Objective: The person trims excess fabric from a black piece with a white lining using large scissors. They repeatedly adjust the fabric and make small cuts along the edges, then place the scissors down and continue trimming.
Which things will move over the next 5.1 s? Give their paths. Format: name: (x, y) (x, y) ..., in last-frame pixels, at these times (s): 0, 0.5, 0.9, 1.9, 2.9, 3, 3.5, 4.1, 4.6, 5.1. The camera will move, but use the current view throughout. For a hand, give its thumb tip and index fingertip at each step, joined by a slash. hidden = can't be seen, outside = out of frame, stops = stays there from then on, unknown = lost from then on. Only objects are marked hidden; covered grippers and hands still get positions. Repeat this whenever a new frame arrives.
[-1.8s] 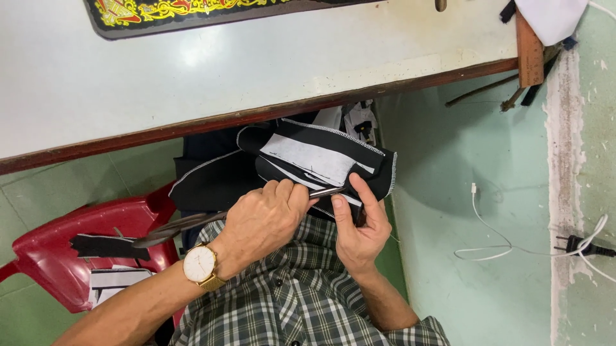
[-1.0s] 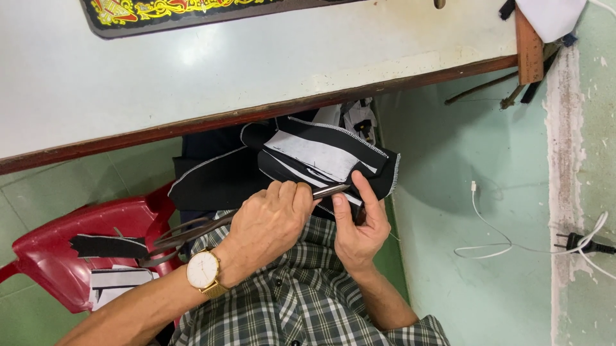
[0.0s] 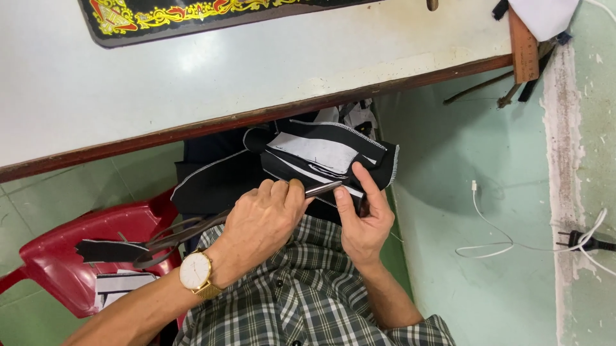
large metal tailor's scissors: (226, 217) (224, 216) (221, 209) (214, 207) (216, 201) stops
black fabric piece with white lining: (294, 160) (293, 160) (294, 168) (301, 174) (306, 174) (306, 174) (309, 176) (310, 176) (310, 180) (309, 181)
left hand: (306, 202)/(295, 185) (304, 198)/(292, 191) (297, 199)/(294, 187) (302, 204)/(284, 201) (292, 198)/(285, 187) (291, 198)/(284, 187) (293, 198)/(287, 186) (289, 193)/(279, 191) (290, 201)/(285, 184) (292, 203)/(286, 189)
right hand: (340, 194)/(359, 171) (339, 191)/(358, 166) (345, 193)/(356, 163) (344, 203)/(343, 175) (352, 196)/(339, 162) (351, 197)/(340, 160) (352, 199)/(338, 163) (355, 197)/(339, 167) (352, 204)/(337, 172) (355, 203)/(341, 174)

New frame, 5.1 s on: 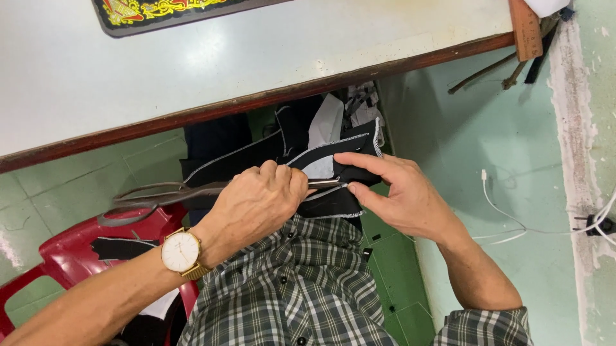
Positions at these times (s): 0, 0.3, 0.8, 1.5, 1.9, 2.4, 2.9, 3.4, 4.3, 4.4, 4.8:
large metal tailor's scissors: (218, 189) (212, 190) (188, 127) outside stops
black fabric piece with white lining: (310, 167) (310, 166) (313, 164) (326, 158) (349, 171) (324, 164) (327, 162) (324, 176) (306, 187) (306, 187) (280, 154)
left hand: (294, 191)/(287, 178) (289, 187)/(282, 182) (308, 126)/(284, 104) (309, 63)/(283, 64) (342, 140)/(345, 144) (339, 196)/(355, 182) (313, 193)/(335, 190) (325, 174)/(334, 163) (338, 159)/(342, 150) (338, 158)/(342, 145) (332, 163)/(344, 157)
right hand: (357, 188)/(342, 158) (359, 188)/(346, 157) (381, 173)/(381, 144) (403, 185)/(413, 186) (419, 224)/(405, 172) (408, 171)/(342, 151) (408, 158)/(343, 158) (365, 175)/(349, 158) (341, 188)/(337, 173) (340, 188)/(336, 171) (344, 180)/(347, 158)

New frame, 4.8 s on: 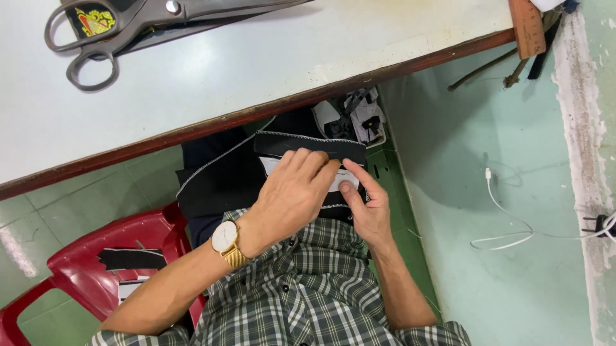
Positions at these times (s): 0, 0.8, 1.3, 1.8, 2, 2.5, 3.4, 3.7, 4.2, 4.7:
black fabric piece with white lining: (274, 163) (272, 165) (272, 168) (271, 168) (271, 167) (288, 165) (313, 170) (281, 156) (275, 160) (271, 162)
left hand: (327, 173)/(338, 166) (330, 180)/(337, 168) (327, 182)/(333, 172) (321, 179)/(327, 177) (324, 178)/(333, 176) (333, 201)/(345, 186) (314, 175)/(317, 164) (330, 184)/(334, 169) (327, 185)/(330, 182) (331, 183)/(332, 179)
right hand: (342, 186)/(345, 163) (341, 184)/(340, 159) (338, 185)/(338, 162) (326, 188)/(328, 161) (332, 185)/(336, 156) (352, 171)/(348, 170) (352, 170)/(365, 172) (344, 179)/(359, 180) (338, 187)/(347, 194) (343, 188)/(342, 186)

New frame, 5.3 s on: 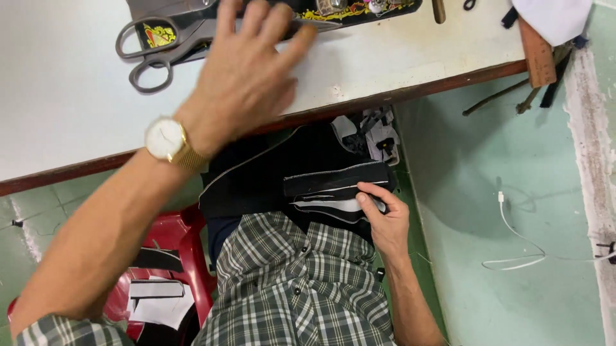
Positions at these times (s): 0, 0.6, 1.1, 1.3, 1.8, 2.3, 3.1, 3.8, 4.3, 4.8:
large metal tailor's scissors: (207, 29) (220, 149) (227, 218) (227, 218) (233, 216) (241, 216) (245, 212) (242, 205) (242, 206) (248, 210)
right hand: (360, 196)/(360, 186) (368, 193)/(373, 181) (366, 189)/(372, 176) (366, 190)/(372, 178) (367, 194)/(374, 180) (357, 206)/(364, 190) (355, 210)/(385, 187) (352, 203)/(374, 188) (366, 195)/(385, 192) (363, 198)/(379, 178)

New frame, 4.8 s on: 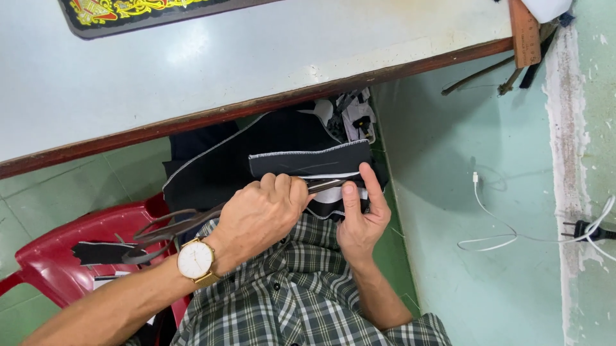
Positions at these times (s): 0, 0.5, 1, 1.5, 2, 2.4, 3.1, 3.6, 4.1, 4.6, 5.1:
large metal tailor's scissors: (220, 210) (221, 208) (215, 217) (230, 207) (229, 205) (230, 206) (227, 206) (229, 218) (223, 228) (227, 220) (238, 208)
black fabric piece with white lining: (281, 163) (281, 163) (284, 162) (268, 162) (267, 162) (268, 162) (267, 163) (269, 166) (278, 169) (272, 169) (270, 164)
left hand: (305, 195)/(287, 191) (308, 194)/(287, 190) (308, 195)/(298, 190) (324, 184)/(327, 177) (321, 189)/(326, 179) (319, 186)/(325, 175) (317, 192)/(322, 182) (317, 196)/(309, 186) (307, 204)/(297, 208) (316, 202)/(312, 190) (326, 190)/(326, 183)
right hand: (346, 187)/(362, 166) (342, 192)/(364, 171) (348, 182)/(359, 171) (331, 190)/(343, 191) (333, 192)/(344, 187) (335, 192)/(346, 189) (335, 195)/(342, 193) (343, 189)/(352, 188) (350, 186)/(360, 181) (343, 193)/(352, 187) (337, 195)/(346, 191)

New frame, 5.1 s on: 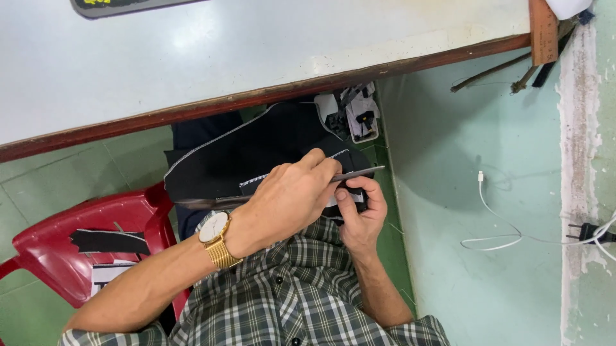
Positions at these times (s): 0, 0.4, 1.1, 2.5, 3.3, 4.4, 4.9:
large metal tailor's scissors: (243, 200) (243, 200) (235, 226) (237, 218) (238, 224) (238, 222) (228, 227)
left hand: (333, 185)/(333, 177) (335, 181)/(336, 172) (307, 203)/(302, 188) (314, 198)/(299, 198) (319, 202)/(302, 205) (319, 201)/(302, 205) (313, 200)/(295, 207)
right hand: (342, 190)/(351, 186) (343, 188)/(351, 182) (357, 185)/(369, 182) (350, 187)/(361, 181) (353, 188)/(362, 186) (351, 185)/(361, 181) (353, 182)/(364, 174)

